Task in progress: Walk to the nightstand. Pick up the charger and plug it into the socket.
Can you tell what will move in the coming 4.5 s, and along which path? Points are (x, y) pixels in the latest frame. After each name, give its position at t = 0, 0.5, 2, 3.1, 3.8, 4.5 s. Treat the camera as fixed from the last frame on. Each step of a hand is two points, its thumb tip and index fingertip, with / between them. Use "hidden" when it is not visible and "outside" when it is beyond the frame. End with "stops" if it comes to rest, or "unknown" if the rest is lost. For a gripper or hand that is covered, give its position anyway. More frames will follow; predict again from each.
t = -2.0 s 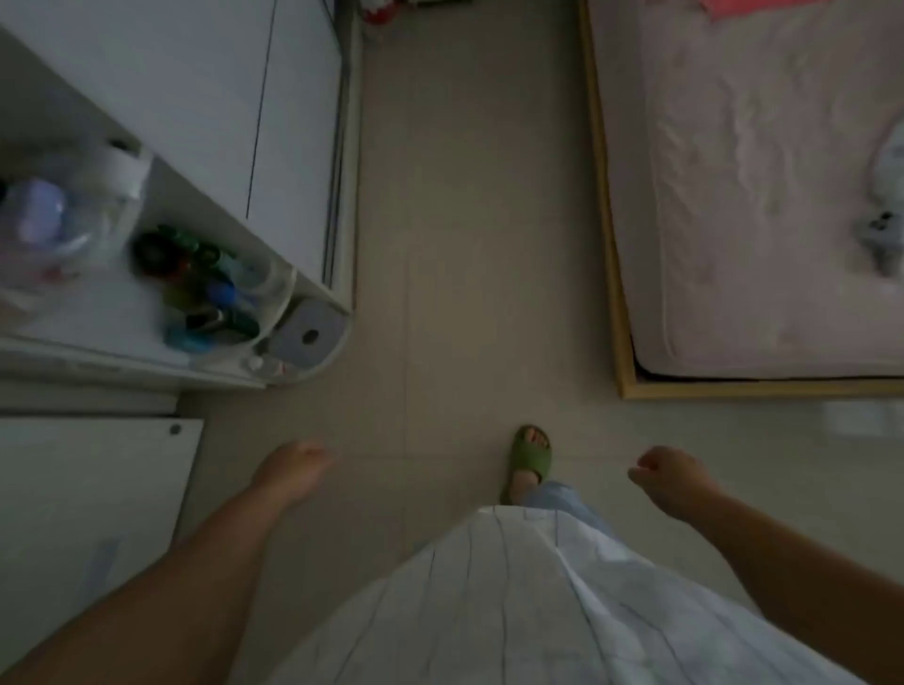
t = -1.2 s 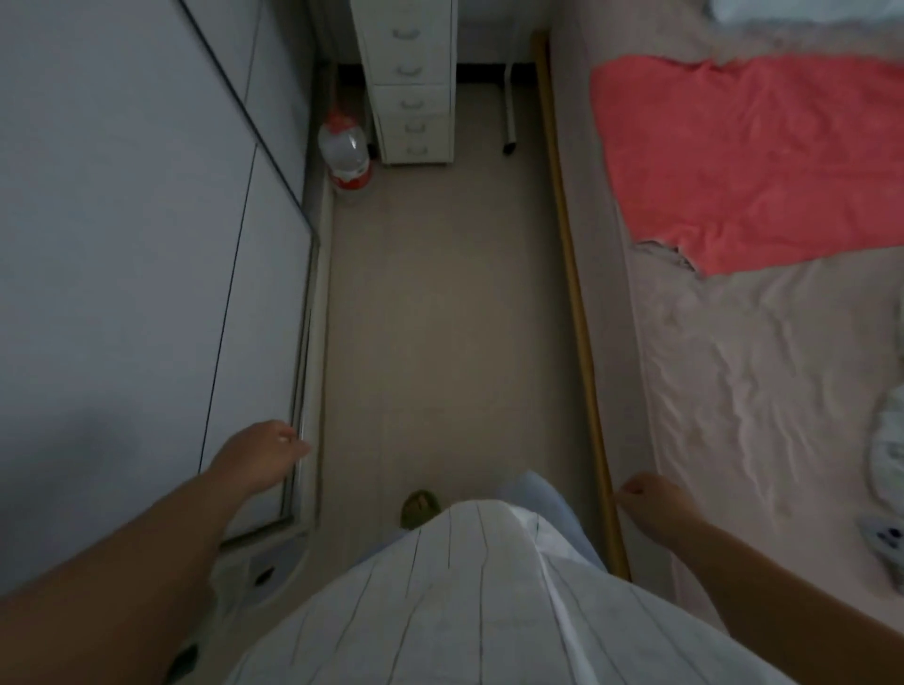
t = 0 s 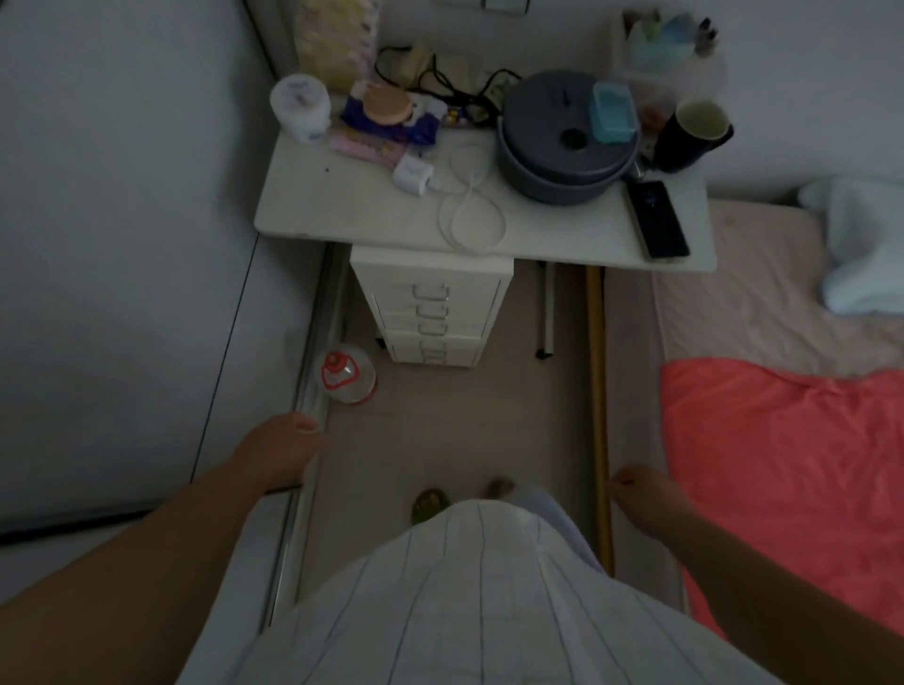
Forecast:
white charger plug: (412, 175) (412, 175) (419, 65) outside outside outside
white data cable: (472, 209) (472, 209) (453, 173) (466, 182) (465, 176) (466, 174)
left hand: (325, 433)/(315, 429) (366, 262)/(350, 279) (411, 51)/(415, 55) outside/(449, 1) outside outside
right hand: (606, 482)/(611, 500) (546, 245)/(548, 254) (414, 67)/(421, 63) outside/(462, 6) outside outside

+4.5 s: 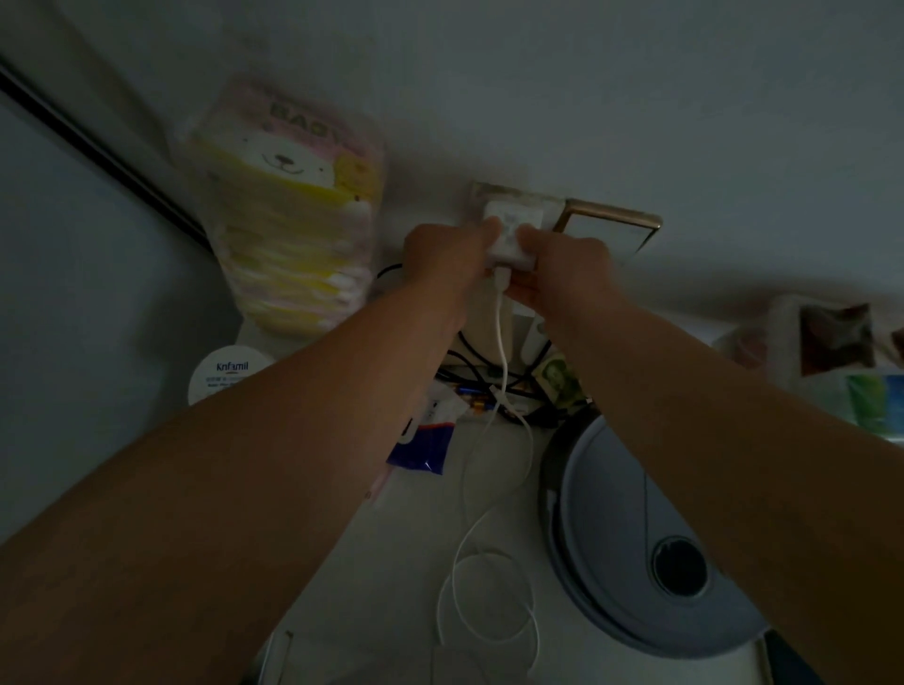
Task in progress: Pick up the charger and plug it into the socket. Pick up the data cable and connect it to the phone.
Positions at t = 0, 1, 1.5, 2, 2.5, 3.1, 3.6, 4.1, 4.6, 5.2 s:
white data cable: (487, 530) (484, 535) (477, 553) (477, 592) outside outside outside outside outside outside
black smartphone: (807, 662) (807, 662) (807, 662) (807, 662) (807, 662) (807, 662) (807, 662) (825, 677) outside outside
left hand: (501, 224)/(486, 240) (467, 542)/(456, 526) (467, 582)/(465, 559) (441, 610)/(450, 579) outside outside outside (808, 650)/(826, 677) outside outside
right hand: (515, 235)/(509, 246) (474, 505)/(486, 480) (483, 530)/(471, 535) (488, 551)/(468, 551) outside outside outside outside outside outside

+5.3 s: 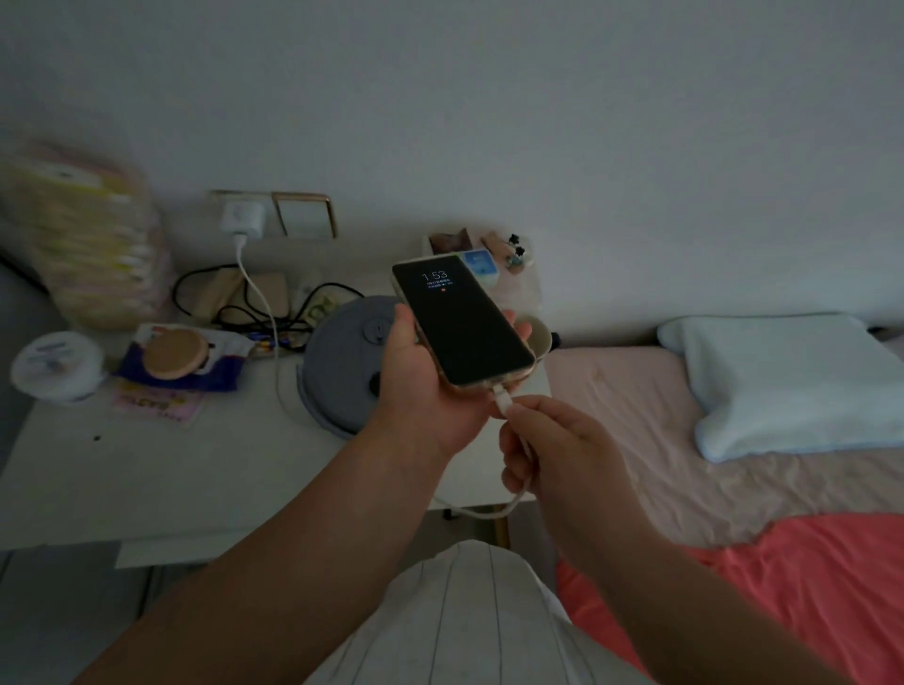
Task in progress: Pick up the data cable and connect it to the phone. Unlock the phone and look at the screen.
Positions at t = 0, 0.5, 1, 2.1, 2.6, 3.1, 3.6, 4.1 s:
white data cable: (477, 514) (460, 538) (473, 542) (513, 564) (503, 575) (497, 571) stops
black smartphone: (462, 321) (436, 329) (456, 335) (539, 423) (516, 453) stops
left hand: (415, 297)/(483, 293) (390, 305)/(451, 293) (411, 310)/(472, 306) (512, 406)/(522, 415) (493, 452)/(502, 446) (492, 443)/(493, 438) stops
right hand: (506, 409)/(481, 427) (482, 419)/(461, 432) (494, 434)/(476, 438) (548, 453)/(557, 404) (535, 473)/(532, 435) (532, 468)/(524, 435) (529, 464)/(522, 434) (533, 475)/(519, 443)

